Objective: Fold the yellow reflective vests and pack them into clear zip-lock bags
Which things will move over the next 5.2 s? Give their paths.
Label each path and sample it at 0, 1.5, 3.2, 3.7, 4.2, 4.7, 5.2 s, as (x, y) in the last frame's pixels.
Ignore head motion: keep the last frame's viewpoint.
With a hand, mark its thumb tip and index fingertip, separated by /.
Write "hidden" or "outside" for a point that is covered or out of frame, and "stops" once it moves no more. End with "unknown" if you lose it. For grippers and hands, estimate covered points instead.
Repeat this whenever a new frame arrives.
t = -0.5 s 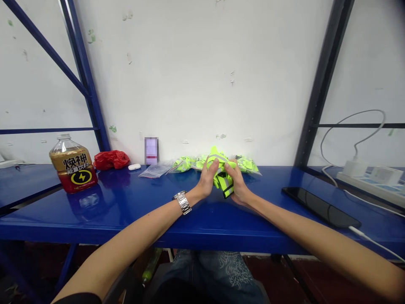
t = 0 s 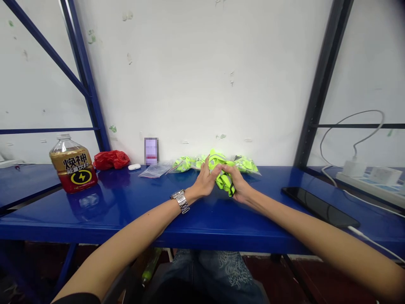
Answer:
clear zip-lock bag: (155, 171) (155, 171) (155, 171) (157, 171) (193, 190) (192, 186) (188, 187)
left hand: (221, 165)/(220, 156) (223, 170)/(220, 164) (194, 173)/(196, 167) (153, 175)/(152, 176) (204, 179)/(201, 176) (196, 204)/(205, 172) (198, 201)/(201, 169)
right hand: (221, 165)/(223, 165) (217, 183)/(215, 168) (218, 176)/(221, 162) (214, 180)/(219, 164) (217, 176)/(218, 167) (220, 174)/(221, 164) (220, 176)/(222, 168)

